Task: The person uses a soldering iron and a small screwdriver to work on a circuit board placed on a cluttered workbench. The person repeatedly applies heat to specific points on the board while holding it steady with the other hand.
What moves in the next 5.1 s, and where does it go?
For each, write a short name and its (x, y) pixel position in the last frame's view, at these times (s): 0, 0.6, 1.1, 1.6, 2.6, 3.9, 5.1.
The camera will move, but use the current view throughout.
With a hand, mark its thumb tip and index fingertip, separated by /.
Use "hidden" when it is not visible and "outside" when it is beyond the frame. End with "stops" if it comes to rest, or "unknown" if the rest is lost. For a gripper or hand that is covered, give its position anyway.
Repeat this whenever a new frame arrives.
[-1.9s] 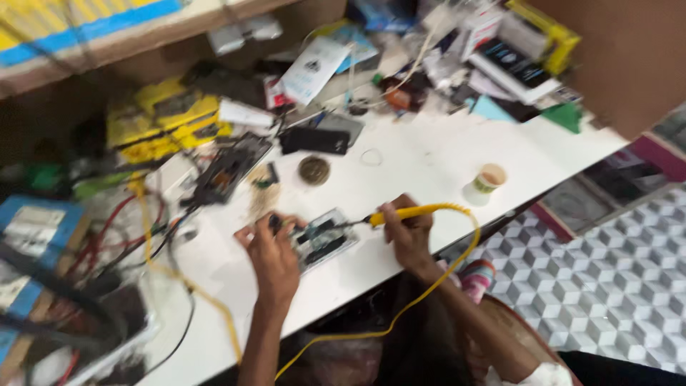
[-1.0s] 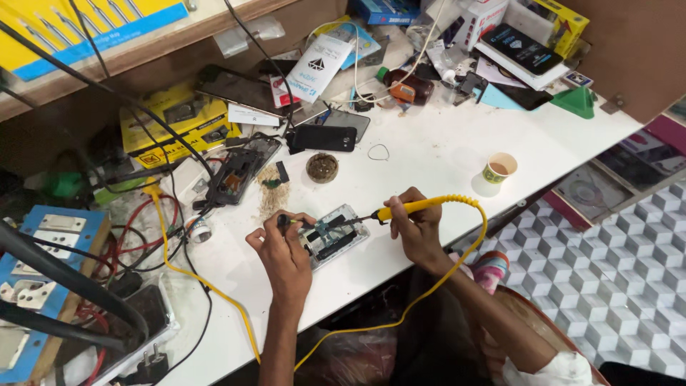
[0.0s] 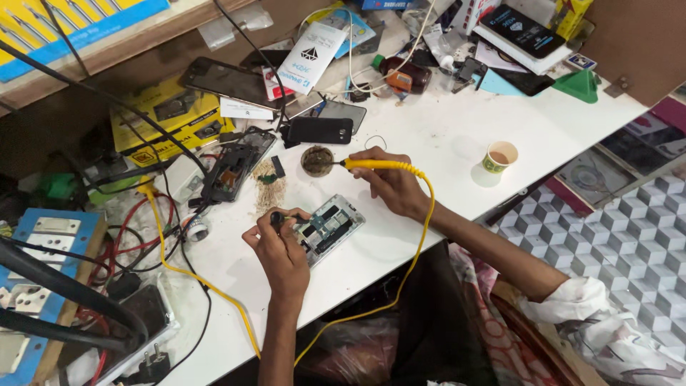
yellow soldering iron: (364, 164) (395, 174) (384, 188) (381, 191) (389, 201) (389, 194) (385, 198)
left hand: (290, 218)/(290, 214) (285, 220)/(285, 215) (282, 217)/(285, 213) (284, 218)/(286, 213) (276, 216)/(271, 206) (282, 205)/(281, 200) (285, 208)/(287, 200)
right hand: (356, 172)/(350, 161) (400, 158)/(392, 171) (387, 174)/(381, 184) (385, 177)/(378, 187) (391, 186)/(386, 197) (395, 180)/(386, 191) (392, 187)/(384, 195)

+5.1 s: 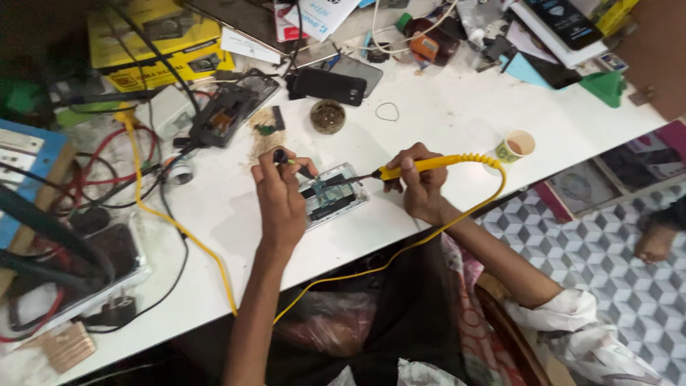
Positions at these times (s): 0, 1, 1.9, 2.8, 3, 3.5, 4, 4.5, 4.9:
yellow soldering iron: (399, 170) (395, 180) (402, 187) (387, 137) (388, 133) (389, 128) (432, 173) (407, 181) (405, 183)
left hand: (292, 164)/(295, 156) (291, 170)/(290, 166) (302, 171)/(304, 168) (300, 167)/(301, 161) (299, 166)/(301, 162) (300, 168)/(301, 165) (298, 169)/(301, 161) stops
right hand: (410, 160)/(397, 167) (392, 176)/(387, 181) (395, 180)/(398, 191) (377, 143)/(378, 130) (377, 136)/(379, 126) (378, 132)/(380, 120) (458, 151)/(442, 164) (417, 171)/(407, 178) (416, 166)/(406, 176)

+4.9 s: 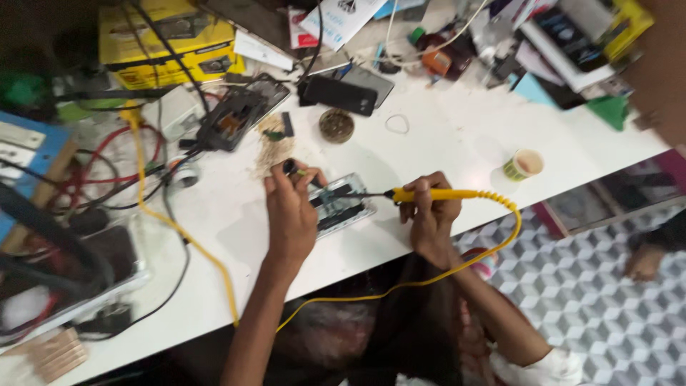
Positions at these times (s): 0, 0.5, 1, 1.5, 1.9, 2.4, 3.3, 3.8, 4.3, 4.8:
yellow soldering iron: (412, 195) (411, 192) (403, 195) (374, 162) (358, 136) (387, 163) (382, 164) (414, 165) (382, 146) (409, 132)
left hand: (305, 172)/(306, 166) (304, 171)/(305, 169) (303, 177)/(305, 166) (305, 182)/(311, 167) (301, 176)/(303, 167) (302, 176)/(307, 168) (302, 180)/(312, 171) (307, 178)/(311, 174) (303, 181)/(313, 174) (305, 186)/(311, 179)
right hand: (424, 179)/(413, 188) (425, 176)/(412, 187) (409, 177)/(403, 190) (361, 149)/(370, 168) (341, 140)/(348, 139) (376, 156)/(382, 163) (366, 154)/(373, 168) (423, 155)/(416, 161) (369, 149)/(373, 138) (403, 139)/(409, 126)

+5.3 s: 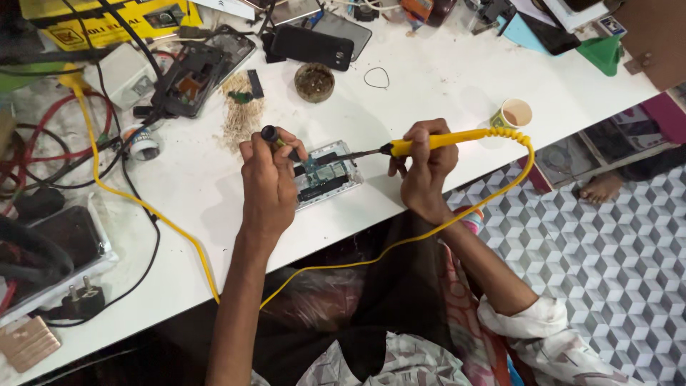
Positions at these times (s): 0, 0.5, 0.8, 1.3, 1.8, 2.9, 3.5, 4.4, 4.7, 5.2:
yellow soldering iron: (408, 147) (399, 141) (398, 142) (394, 147) (397, 155) (385, 127) (387, 136) (384, 152) (378, 156) (397, 87)
small black and green screwdriver: (280, 144) (289, 149) (289, 150) (285, 152) (288, 148) (297, 147) (296, 148) (289, 147) (281, 144) (293, 144)
left hand: (283, 142)/(290, 144) (291, 145)/(299, 151) (290, 150)/(299, 153) (289, 153)/(295, 154) (291, 151)/(302, 153) (297, 154)/(307, 154) (292, 155)/(304, 151) (289, 146)/(299, 148) (277, 142)/(292, 146) (292, 148)/(300, 147)
right hand: (424, 131)/(412, 137) (406, 123)/(397, 132) (404, 124)/(395, 133) (401, 130)/(391, 141) (399, 143)/(393, 149) (359, 121)/(370, 143) (361, 140)/(363, 131) (375, 138)/(380, 155) (371, 139)/(377, 156) (387, 88)/(387, 81)

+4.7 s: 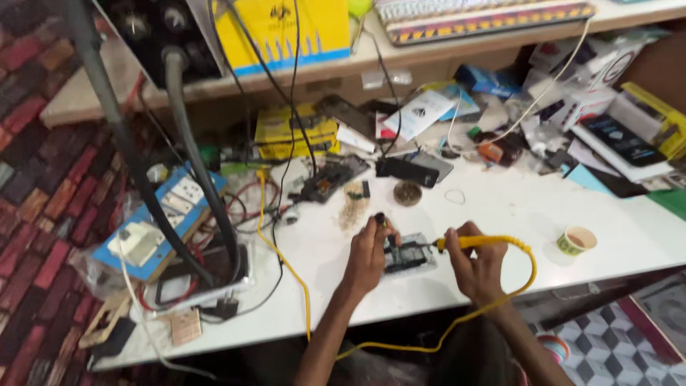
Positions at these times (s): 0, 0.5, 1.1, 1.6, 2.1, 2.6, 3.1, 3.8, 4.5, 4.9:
yellow soldering iron: (454, 243) (474, 199) (457, 205) (456, 207) (456, 203) (461, 197) (464, 200) (505, 249) (511, 246) (510, 249)
right hand: (449, 230)/(454, 244) (466, 199)/(467, 194) (444, 204)/(444, 196) (442, 207)/(446, 198) (444, 206)/(444, 196) (453, 199)/(450, 190) (457, 206)/(458, 191) (507, 235)/(502, 245) (523, 236)/(505, 240) (506, 243)/(498, 239)

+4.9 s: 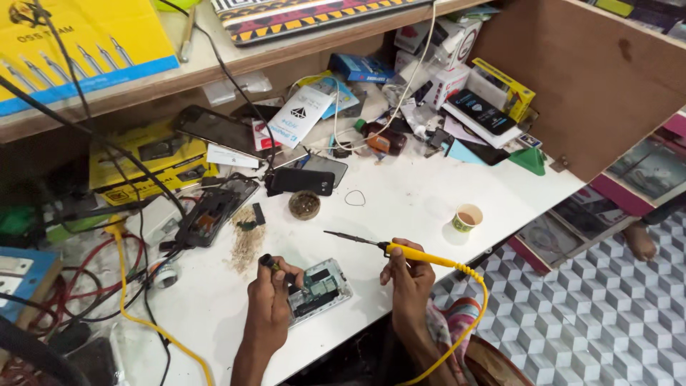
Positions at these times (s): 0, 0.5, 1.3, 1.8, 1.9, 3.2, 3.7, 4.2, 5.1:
yellow soldering iron: (403, 251) (408, 248) (384, 249) (384, 249) (382, 249) (370, 251) (358, 253) (372, 251) (344, 214)
left hand: (281, 265)/(287, 271) (278, 269)/(286, 277) (271, 268)/(278, 270) (272, 267)/(278, 269) (272, 267)/(279, 269) (274, 263)/(279, 264) (266, 268)/(277, 266) (275, 267)/(283, 267) (266, 268)/(277, 266)
right hand: (398, 248)/(391, 243) (411, 235)/(399, 247) (386, 234)/(376, 248) (385, 234)/(377, 249) (384, 235)/(376, 249) (357, 239)/(361, 257) (343, 244)/(350, 254) (358, 245)/(363, 257) (334, 217)/(331, 208)

